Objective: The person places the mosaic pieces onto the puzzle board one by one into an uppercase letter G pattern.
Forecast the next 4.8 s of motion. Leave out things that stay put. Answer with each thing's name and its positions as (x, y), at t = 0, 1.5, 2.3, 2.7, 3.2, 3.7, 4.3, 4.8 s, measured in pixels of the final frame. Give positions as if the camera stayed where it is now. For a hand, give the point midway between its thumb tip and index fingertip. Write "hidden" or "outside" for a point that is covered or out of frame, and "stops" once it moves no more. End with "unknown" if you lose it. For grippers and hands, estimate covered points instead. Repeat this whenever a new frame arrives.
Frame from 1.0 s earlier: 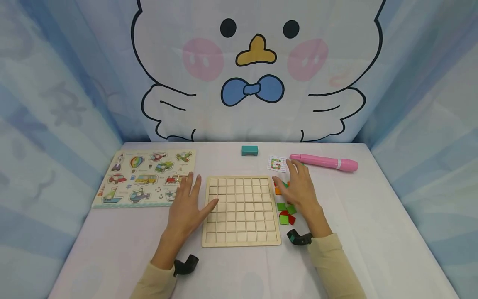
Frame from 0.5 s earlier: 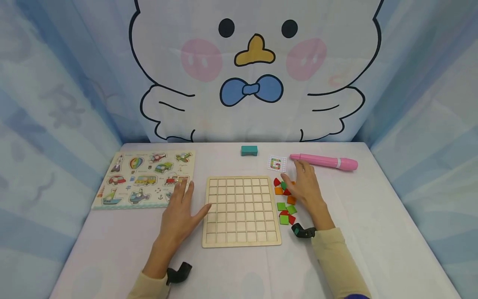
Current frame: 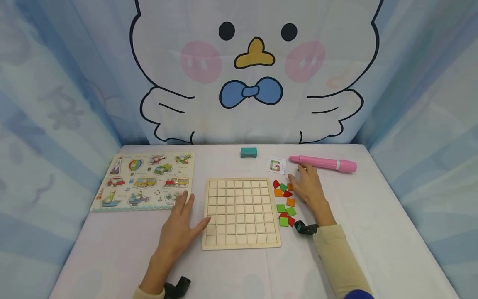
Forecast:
dark green quarter-circle tile: hidden (297, 174) (289, 169) (277, 170) (259, 175) (244, 179) (229, 187) (222, 191)
left hand: (202, 205) (213, 231) stops
right hand: (295, 170) (294, 174) (287, 169) (276, 168) (259, 174) (246, 178) (231, 185) (224, 188)

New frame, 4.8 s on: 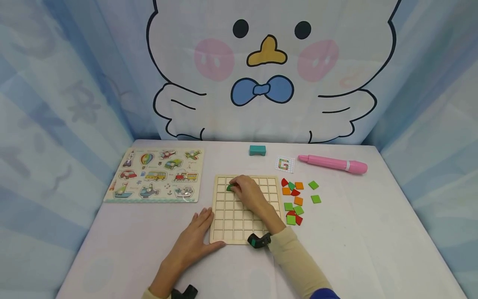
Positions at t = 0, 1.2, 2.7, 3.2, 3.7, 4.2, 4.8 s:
right hand: (232, 185) (233, 185) (266, 174) (287, 170) (304, 171) (314, 176) (314, 183)

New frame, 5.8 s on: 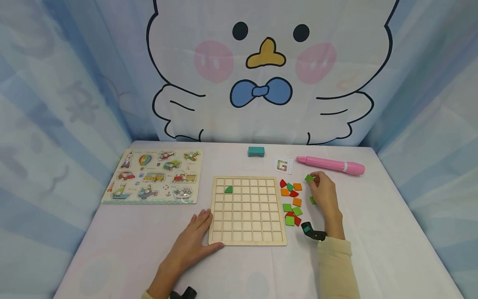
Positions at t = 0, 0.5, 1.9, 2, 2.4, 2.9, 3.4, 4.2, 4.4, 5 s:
light green square tile: (309, 179) (300, 173) (259, 177) (257, 177) (246, 181) (239, 186) stops
right hand: (311, 177) (301, 172) (261, 177) (258, 177) (248, 180) (241, 185) (240, 187) (240, 187) (241, 186) (251, 185)

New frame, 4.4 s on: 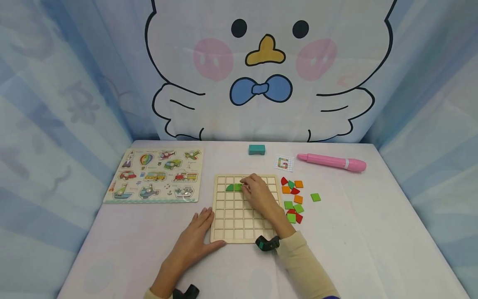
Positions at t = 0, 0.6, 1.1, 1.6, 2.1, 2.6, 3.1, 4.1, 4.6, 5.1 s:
orange square tile: (299, 184) (299, 184) (299, 184) (299, 184) (299, 184) (299, 184) (299, 184) (299, 183) (300, 179) (294, 174)
right hand: (242, 184) (252, 183) (259, 182) (266, 179) (277, 177) (285, 176) (297, 178) (301, 183) (301, 180) (294, 175)

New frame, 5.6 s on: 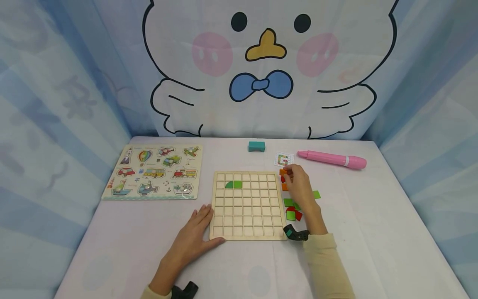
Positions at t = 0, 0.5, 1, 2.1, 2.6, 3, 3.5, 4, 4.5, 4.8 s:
orange square tile: (283, 172) (272, 174) (260, 178) (247, 185) stops
right hand: (285, 172) (274, 174) (261, 178) (249, 183) (249, 183) (252, 180) (261, 176) (273, 173) (285, 172) (290, 174)

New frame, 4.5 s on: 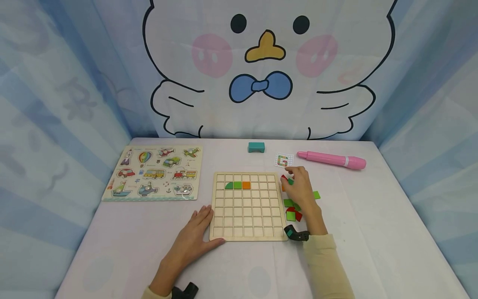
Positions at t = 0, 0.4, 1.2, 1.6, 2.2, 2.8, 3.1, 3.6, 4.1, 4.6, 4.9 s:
dark green quarter-circle tile: (291, 182) (291, 182) (293, 180) (293, 177) (288, 175) (274, 177) (266, 178) (257, 184) stops
right hand: (284, 173) (290, 175) (290, 180) (291, 178) (287, 174) (274, 177) (268, 179) (259, 183) stops

